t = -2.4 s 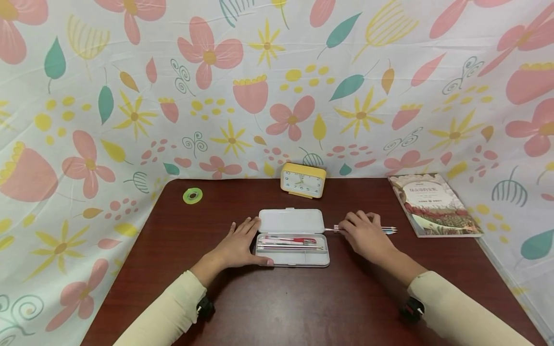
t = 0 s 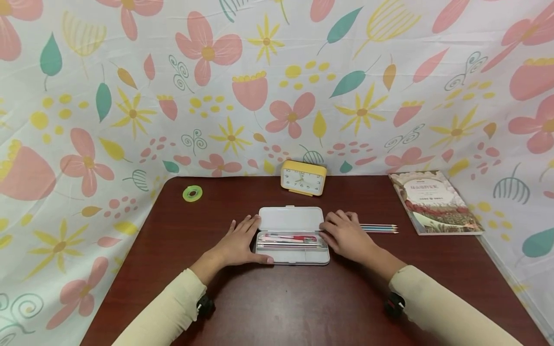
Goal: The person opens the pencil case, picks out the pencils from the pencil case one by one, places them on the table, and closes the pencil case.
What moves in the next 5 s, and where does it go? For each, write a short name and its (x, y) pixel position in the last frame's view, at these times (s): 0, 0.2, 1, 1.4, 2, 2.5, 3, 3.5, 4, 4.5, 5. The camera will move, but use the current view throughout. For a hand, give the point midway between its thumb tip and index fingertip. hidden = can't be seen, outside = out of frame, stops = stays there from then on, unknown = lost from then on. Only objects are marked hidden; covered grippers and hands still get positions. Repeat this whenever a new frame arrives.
blue striped pencil: hidden hidden hidden hidden hidden hidden hidden (293, 239) (299, 233) (314, 230) (335, 228)
right hand: (329, 234) (315, 238) (294, 247) (294, 247) (289, 246) (281, 247) (281, 247) (283, 245) (289, 240) (304, 235) (326, 232)

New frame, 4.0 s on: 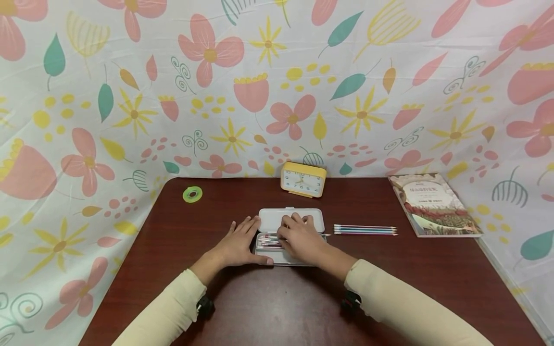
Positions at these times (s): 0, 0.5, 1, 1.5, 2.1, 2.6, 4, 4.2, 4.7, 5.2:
blue striped pencil: (299, 235) (313, 231) (334, 230) (349, 232) (366, 235) stops
right hand: (289, 241) (304, 236) (326, 233) (346, 233) (357, 236) (358, 236) (324, 237) (310, 241) (293, 250) (291, 249)

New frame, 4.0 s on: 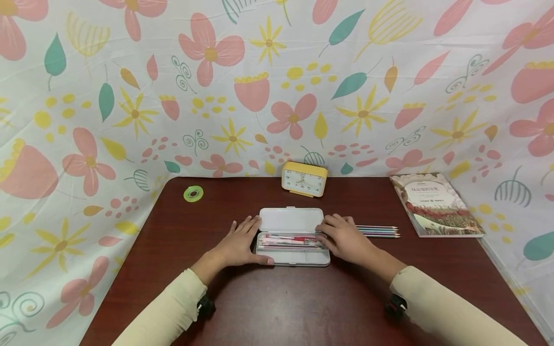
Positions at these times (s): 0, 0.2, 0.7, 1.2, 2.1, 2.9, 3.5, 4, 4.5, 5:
right hand: (325, 237) (311, 241) (293, 249) (292, 249) (292, 249) (288, 249) stops

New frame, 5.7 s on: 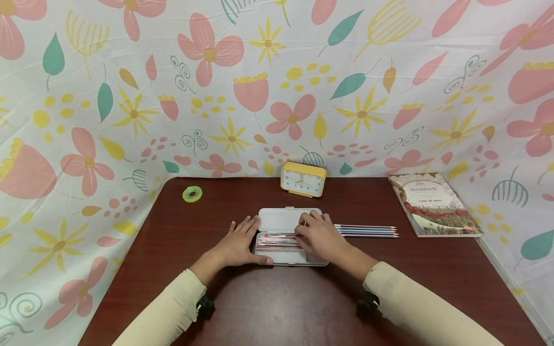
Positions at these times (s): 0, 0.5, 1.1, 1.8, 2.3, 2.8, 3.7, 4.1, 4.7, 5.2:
red striped pencil: (314, 235) (335, 232) (356, 234) (366, 238) stops
right hand: (305, 238) (325, 234) (351, 234) (360, 238) (360, 238) (352, 239) (320, 247) (317, 245) (300, 241) (287, 243)

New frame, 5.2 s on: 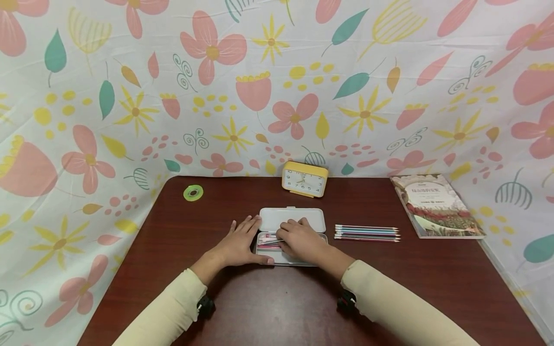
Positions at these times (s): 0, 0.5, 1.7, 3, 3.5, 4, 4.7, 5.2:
green striped pencil: (293, 239) (293, 239) (312, 233) (358, 235) (367, 241) stops
right hand: (289, 243) (284, 244) (302, 235) (354, 237) (361, 242) (361, 242) (322, 250) (316, 253)

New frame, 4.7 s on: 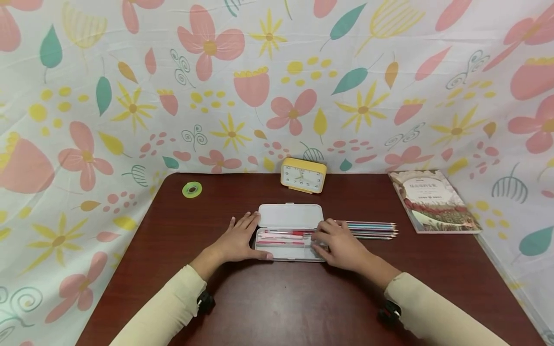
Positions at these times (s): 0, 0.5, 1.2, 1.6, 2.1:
right hand: (321, 245) (315, 248) (314, 214) (313, 209) (317, 204)

